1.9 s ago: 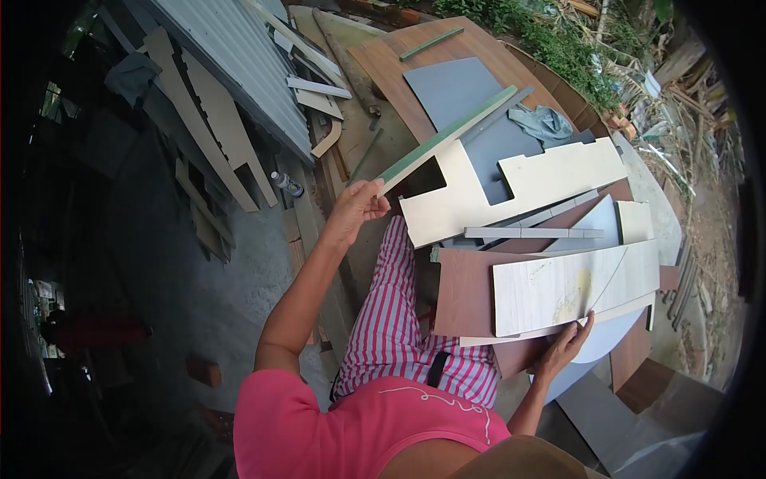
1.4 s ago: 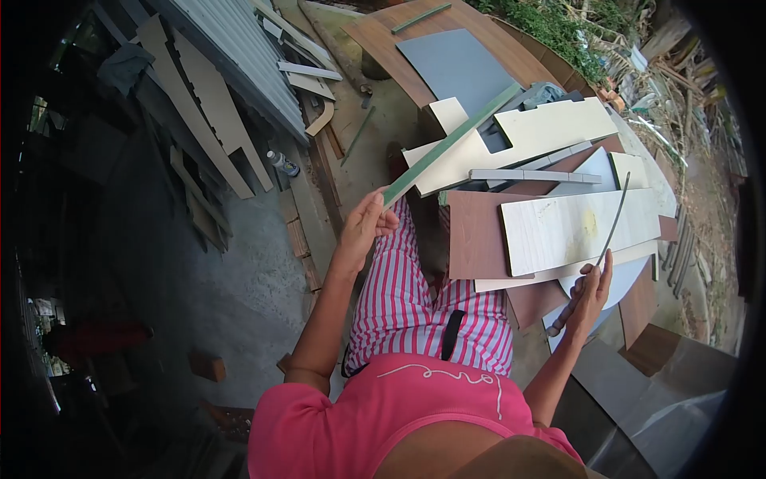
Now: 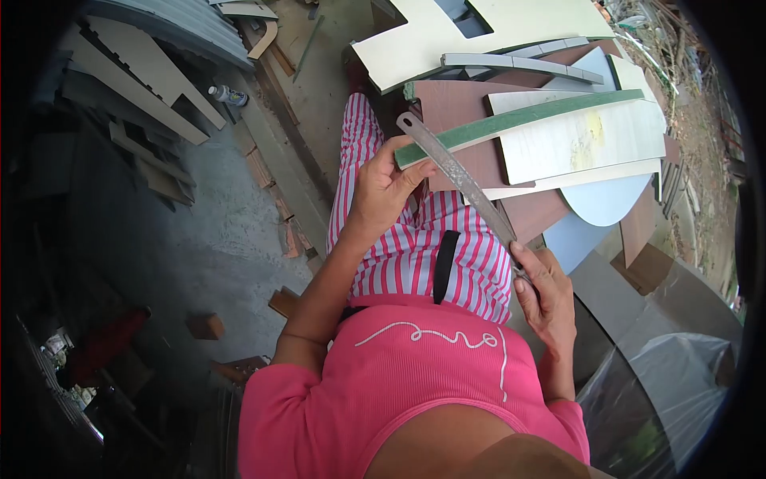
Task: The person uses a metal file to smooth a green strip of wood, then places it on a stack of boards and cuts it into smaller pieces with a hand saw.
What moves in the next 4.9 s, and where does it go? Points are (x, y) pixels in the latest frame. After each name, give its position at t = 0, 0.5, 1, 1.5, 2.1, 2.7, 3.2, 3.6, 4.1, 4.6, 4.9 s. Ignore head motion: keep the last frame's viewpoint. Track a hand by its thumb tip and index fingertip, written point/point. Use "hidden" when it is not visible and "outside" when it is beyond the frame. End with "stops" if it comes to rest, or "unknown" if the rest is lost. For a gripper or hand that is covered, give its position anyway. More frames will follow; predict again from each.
long cream board with green edge: (521, 119) (524, 127) (525, 126) (527, 120) (513, 115) (500, 119) (480, 122) (480, 58) (515, 46) stops
metal saw blade with cloth-wrapped handle: (472, 192) (462, 193) (606, 151) (673, 153) (465, 165) (594, 127) (626, 116) (635, 151) (627, 142) (626, 141) (624, 152)
left hand: (425, 163)/(424, 136) (431, 172)/(430, 143) (433, 171)/(434, 143) (431, 171)/(425, 140) (401, 147)/(433, 142) (378, 165)/(411, 155) (338, 183)/(371, 170) (341, 76)/(378, 73) (398, 45)/(405, 44) outside outside
right hand: (516, 275)/(517, 239) (507, 272)/(506, 238) (609, 222)/(616, 194) (667, 177)/(670, 162) (511, 238)/(519, 203) (599, 185)/(603, 161) (629, 168)/(633, 148) (617, 181)/(624, 169) (607, 181)/(616, 169) (605, 182)/(623, 175) (600, 187)/(620, 187)

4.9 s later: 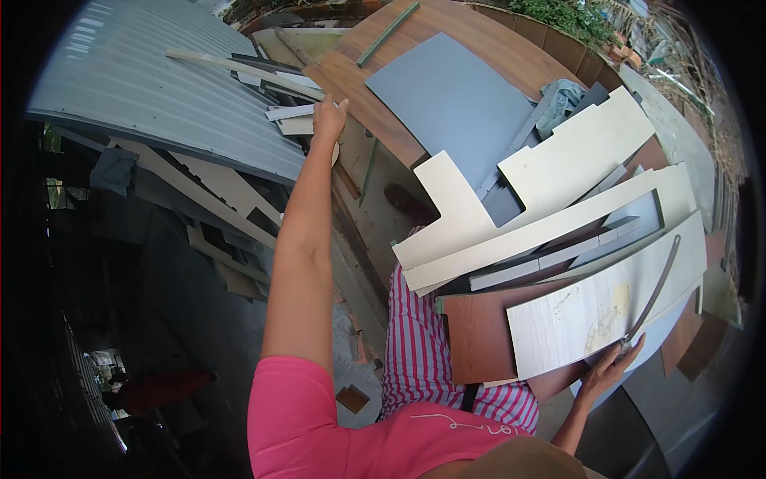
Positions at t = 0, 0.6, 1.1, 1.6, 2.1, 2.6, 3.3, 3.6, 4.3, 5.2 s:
metal saw blade with cloth-wrapped handle: (652, 299) (657, 313) (647, 293) (499, 357) (538, 348) (541, 357) (584, 329) (570, 323) (422, 390) (456, 385)
green notched wood strip: (388, 32) (391, 35) (453, 309) (486, 449) (470, 454) (460, 456) (450, 442) (446, 437) (458, 415) (474, 408)
left hand: (347, 101)/(331, 95) (359, 58)/(353, 60) (276, 271)/(287, 244) (434, 405)/(429, 381) (425, 415)/(420, 392) (412, 412)/(405, 389) (394, 397)/(402, 377) (384, 395)/(405, 375) (406, 394)/(403, 368) (421, 393)/(424, 372)
right hand: (620, 346)/(643, 336) (618, 350)/(638, 342) (615, 342)/(638, 329) (521, 425)/(538, 403) (535, 413)/(549, 388) (543, 416)/(556, 390) (569, 386)/(582, 361) (560, 382)/(574, 356) (468, 435)/(462, 417) (499, 428)/(498, 410)

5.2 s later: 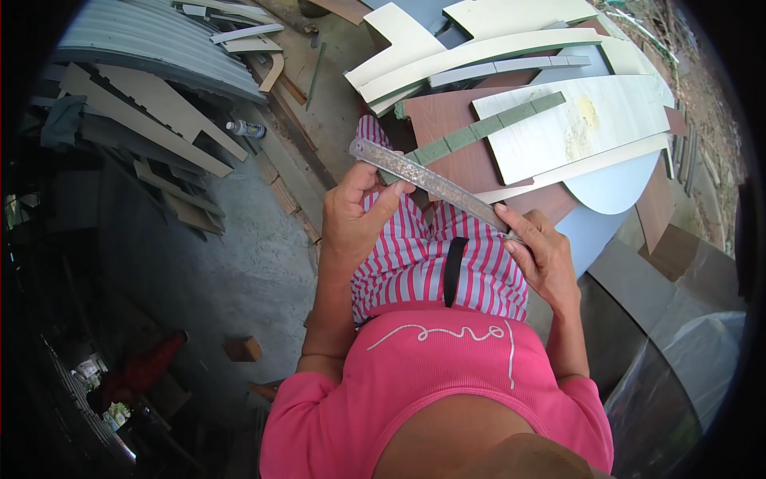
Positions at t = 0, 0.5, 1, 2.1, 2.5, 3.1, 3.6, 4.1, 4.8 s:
metal saw blade with cloth-wrapped handle: (437, 186) (478, 153) (502, 151) (578, 125) (572, 129) (655, 177) (568, 145) (570, 160) (564, 116)
green notched wood strip: (474, 132) (472, 131) (469, 134) (497, 142) (509, 143) (545, 127) (530, 126) stops
left hand: (397, 185)/(396, 154) (396, 184)/(394, 155) (397, 186)/(394, 158) (415, 182)/(417, 160) (418, 182)/(417, 160) (494, 139)/(493, 103) (550, 135)/(549, 122) stops
right hand: (503, 247)/(497, 207) (526, 230)/(530, 192) (546, 222)/(543, 190) (594, 190)/(602, 163) (588, 196)/(591, 169) (617, 214)/(612, 174) (572, 205)/(577, 178) (570, 226)/(575, 197) (570, 178)/(570, 150)

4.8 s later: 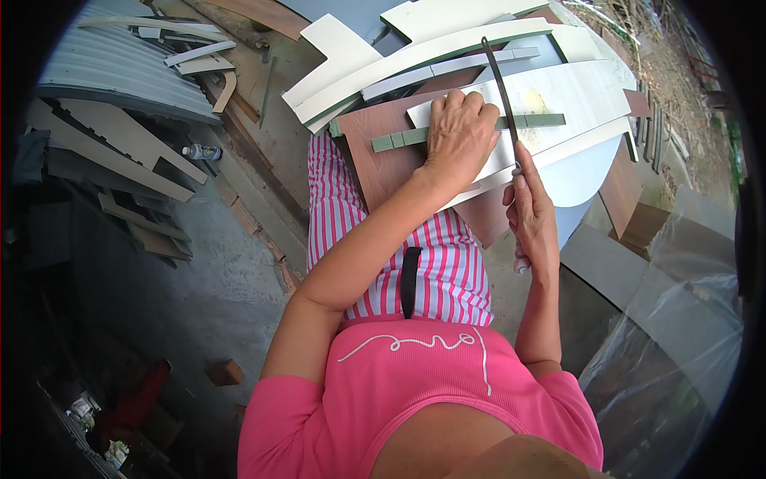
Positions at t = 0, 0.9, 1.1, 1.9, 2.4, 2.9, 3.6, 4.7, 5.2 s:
metal saw blade with cloth-wrapped handle: (509, 114) (524, 170) (511, 120) (511, 149) (511, 150) (511, 147) (557, 157) (509, 112) (525, 164)
right hand: (518, 179)/(518, 148) (526, 246)/(532, 216) (518, 191)/(521, 159) (512, 215)/(518, 182) (509, 212)/(517, 180) (513, 214)/(519, 181) (543, 239)/(555, 206) (524, 174)/(522, 147) (531, 234)/(534, 206)

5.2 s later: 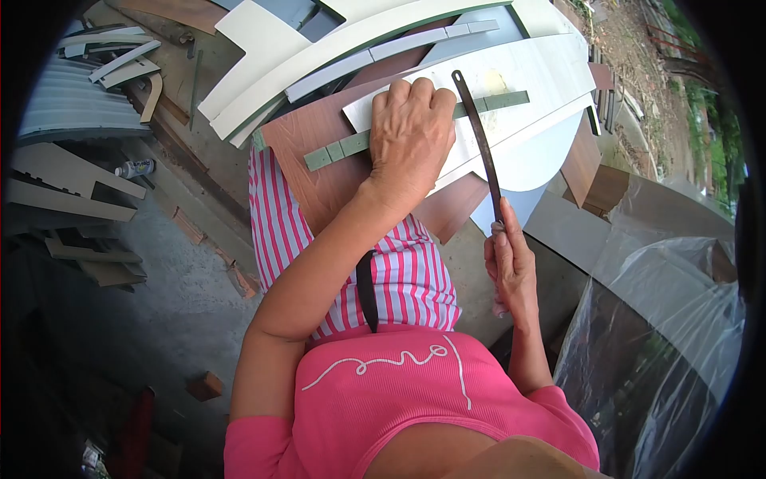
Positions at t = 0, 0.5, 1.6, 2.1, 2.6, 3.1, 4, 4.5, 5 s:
metal saw blade with cloth-wrapped handle: (486, 156) (476, 117) (488, 162) (462, 87) (479, 141) (471, 110) (480, 137) (479, 136) (464, 93)
right hand: (496, 235)/(498, 202) (490, 195)/(489, 161) (494, 243)/(503, 208) (481, 163)/(478, 127) (489, 222)/(494, 185) (484, 187)/(483, 150) (490, 220)/(494, 185) (491, 217)/(494, 182) (485, 168)/(481, 134)

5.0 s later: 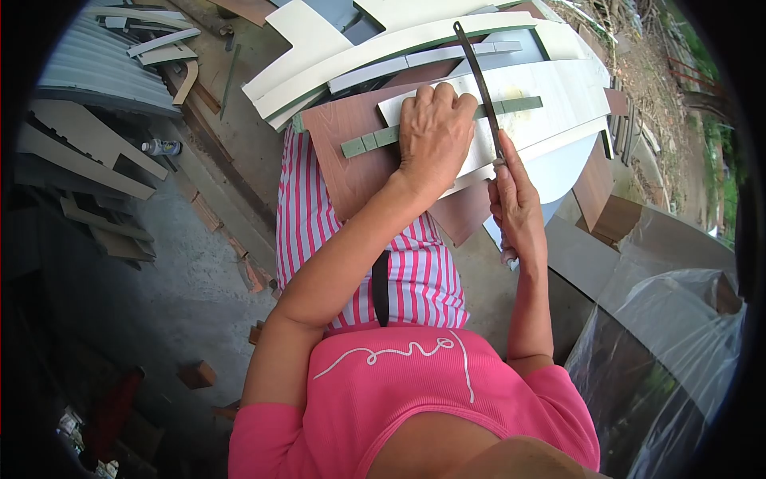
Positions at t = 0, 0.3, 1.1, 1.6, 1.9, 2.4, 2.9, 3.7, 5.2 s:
metal saw blade with cloth-wrapped handle: (487, 102) (503, 155) (496, 135) (486, 105) (488, 115) (486, 109) (497, 145) (490, 121) (480, 95)
right hand: (501, 170)/(499, 140) (509, 228)/(514, 197) (503, 213)/(506, 180) (501, 178)/(501, 147) (500, 195)/(502, 161) (497, 183)/(499, 151) (501, 225)/(507, 190) (497, 199)/(500, 165) (495, 162)/(495, 131)

